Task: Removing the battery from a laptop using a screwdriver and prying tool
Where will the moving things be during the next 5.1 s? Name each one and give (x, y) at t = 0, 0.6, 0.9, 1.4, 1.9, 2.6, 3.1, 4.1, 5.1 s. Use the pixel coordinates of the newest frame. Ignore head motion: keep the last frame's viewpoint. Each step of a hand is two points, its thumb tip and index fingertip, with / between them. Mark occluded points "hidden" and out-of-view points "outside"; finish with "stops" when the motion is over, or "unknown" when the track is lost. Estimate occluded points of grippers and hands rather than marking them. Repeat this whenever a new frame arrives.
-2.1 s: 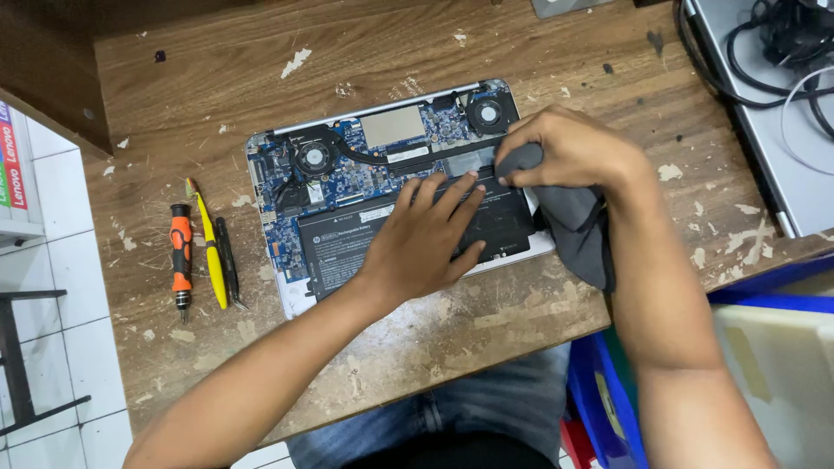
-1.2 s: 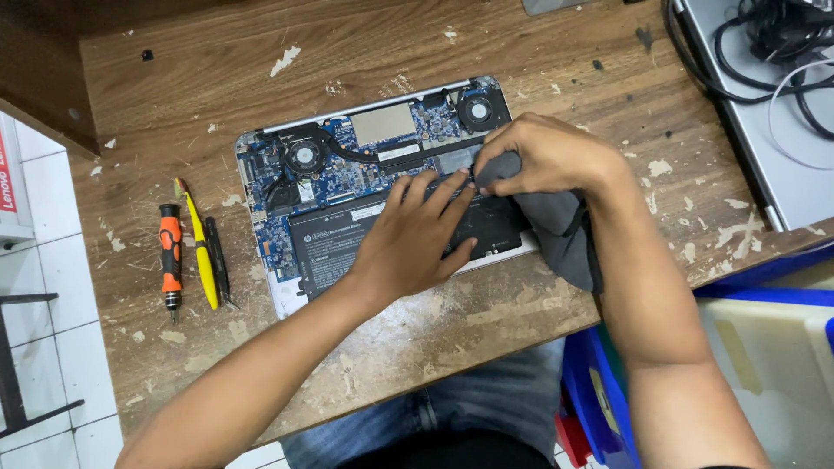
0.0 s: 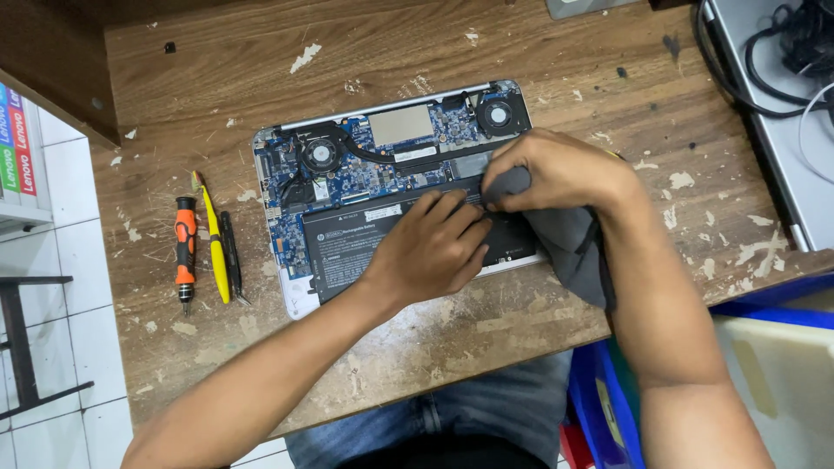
gray and yellow microfiber cloth: (563, 227) (561, 219) (568, 219) (573, 216) (567, 217) (569, 220) (581, 224) (586, 217) (571, 223)
right hand: (502, 207)/(483, 198) (502, 188)/(487, 176) (512, 188)/(496, 175) (516, 183)/(502, 169) (508, 185)/(490, 170) (512, 190)/(495, 179) (524, 209)/(500, 195) (523, 192)/(513, 179) (514, 200)/(493, 187)

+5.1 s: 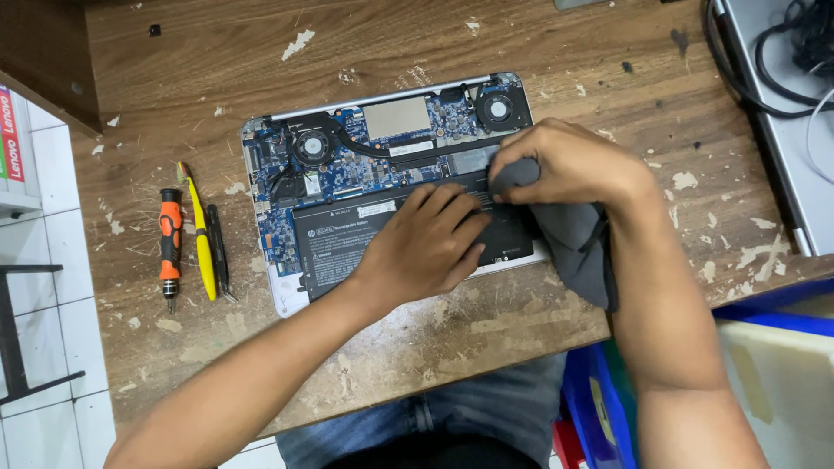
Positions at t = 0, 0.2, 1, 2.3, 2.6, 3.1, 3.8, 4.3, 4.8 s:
gray and yellow microfiber cloth: (568, 223) (559, 220) (582, 214) (564, 223) (567, 226) (557, 218) (549, 228) (555, 230) (556, 220)
right hand: (510, 198)/(489, 185) (502, 189)/(483, 175) (525, 194)/(509, 179) (501, 194)/(493, 183) (510, 204)/(484, 190) (494, 182)/(484, 165) (488, 196)/(474, 180) (492, 207)/(476, 192) (495, 185)/(480, 172)

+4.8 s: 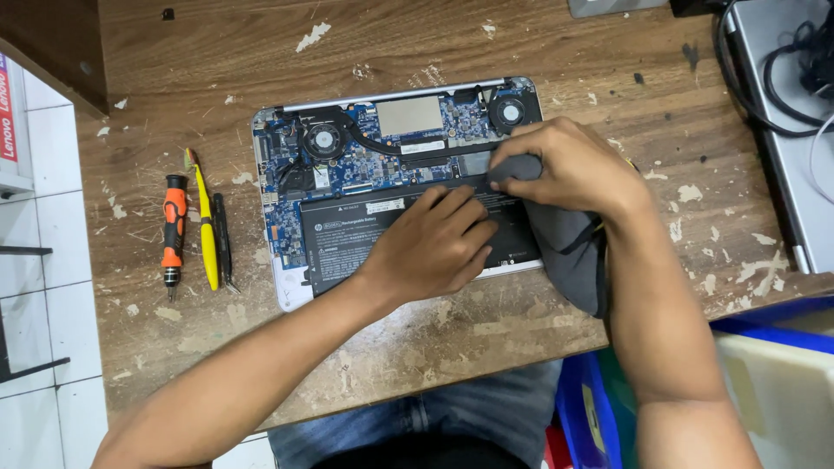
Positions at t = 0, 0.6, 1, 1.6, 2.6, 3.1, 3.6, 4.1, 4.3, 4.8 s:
gray and yellow microfiber cloth: (566, 225) (554, 231) (547, 246) (527, 248) (512, 250) (504, 251) (511, 244) (508, 243) (502, 253) (498, 252)
left hand: (488, 247)/(483, 231) (485, 247)/(478, 235) (445, 254)/(447, 229) (433, 266)/(439, 229) (400, 285)/(414, 228) (401, 284)/(417, 228) (404, 285)/(408, 224) (397, 284)/(393, 212) stops
right hand: (506, 188)/(492, 174) (489, 190)/(481, 173) (476, 216)/(467, 201) (458, 213)/(450, 197) (447, 205)/(434, 183) (440, 215)/(423, 196) (456, 200)/(439, 176) (452, 194)/(439, 172) (436, 218)/(420, 195) (437, 219)/(417, 199)

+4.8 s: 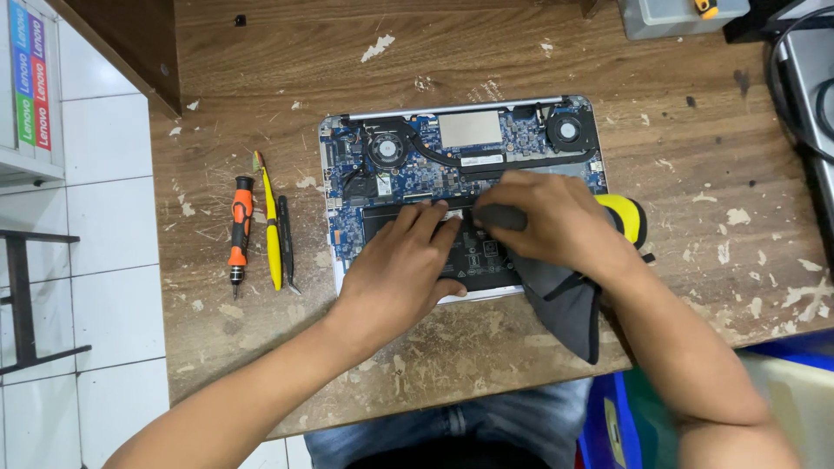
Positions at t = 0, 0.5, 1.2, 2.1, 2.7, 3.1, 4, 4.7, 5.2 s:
gray and yellow microfiber cloth: (558, 266) (529, 261) (529, 265) (532, 265) (530, 258) (531, 260) (535, 262) (532, 265) (529, 267)
left hand: (456, 292)/(454, 220) (453, 296)/(420, 220) (454, 299)/(416, 222) unknown
right hand: (496, 231)/(477, 210) (461, 226)/(442, 209) (466, 223)/(451, 199) (454, 224)/(446, 206) (460, 228)/(446, 207) (460, 233)/(449, 214) (461, 229)/(449, 210) (459, 230)/(446, 211) (449, 220)/(445, 204)

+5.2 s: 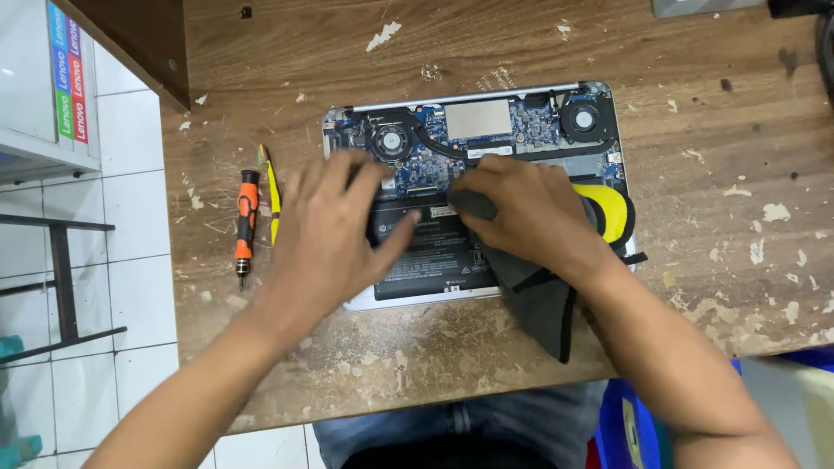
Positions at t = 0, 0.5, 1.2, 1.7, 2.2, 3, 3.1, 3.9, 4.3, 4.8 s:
gray and yellow microfiber cloth: (538, 262) (513, 264) (496, 275) (488, 278) (477, 275) (475, 277) (478, 278) (484, 271) (491, 274) (480, 289)
left hand: (415, 207)/(387, 169) (383, 250)/(378, 218) (361, 255)/(373, 214) (364, 264)/(372, 224) (357, 275)/(348, 259) (354, 274)/(345, 257) (352, 274)/(346, 256) (351, 273)/(350, 253) (357, 270)/(345, 258) (358, 271)/(344, 260)
right hand: (456, 212)/(452, 195) (440, 222)/(432, 203) (421, 249)/(407, 229) (407, 261)/(392, 236) (398, 253)/(381, 229) (396, 245)/(382, 222) (394, 270)/(377, 249) (396, 290)/(374, 275) (401, 305)/(382, 295) (395, 306)/(375, 300)

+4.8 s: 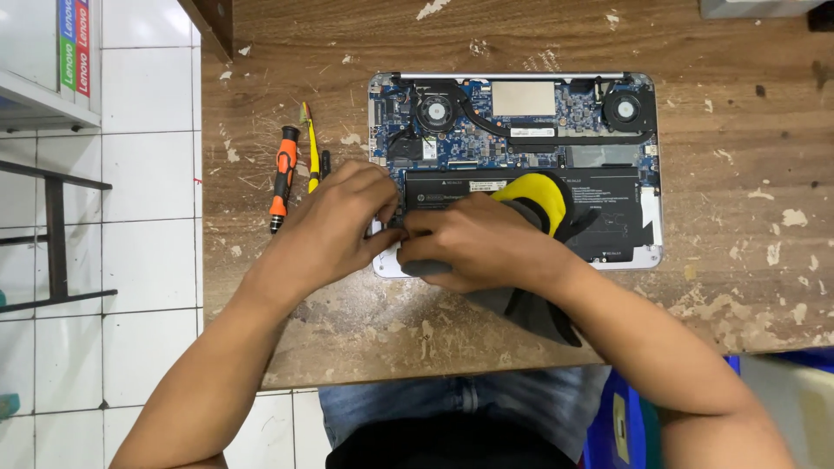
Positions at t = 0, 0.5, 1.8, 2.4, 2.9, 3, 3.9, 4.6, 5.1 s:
gray and yellow microfiber cloth: (517, 263) (533, 263) (510, 270) (504, 257) (515, 270) (520, 270) (546, 246) (500, 254) (490, 257)
left hand: (394, 237)/(384, 224) (393, 237)/(388, 226) (392, 233)/(398, 214) (389, 238)/(397, 216) (393, 233)/(398, 219) (394, 232)/(398, 219) (382, 210)/(409, 188) (381, 202)/(401, 186) (376, 194)/(406, 168)
right hand: (430, 274)/(410, 267) (441, 269)/(418, 253) (432, 242)/(412, 216) (434, 226)/(419, 203) (440, 244)/(423, 222) (441, 252)/(421, 229) (472, 203)/(462, 178) (423, 229)/(410, 206) (413, 227)/(402, 201)

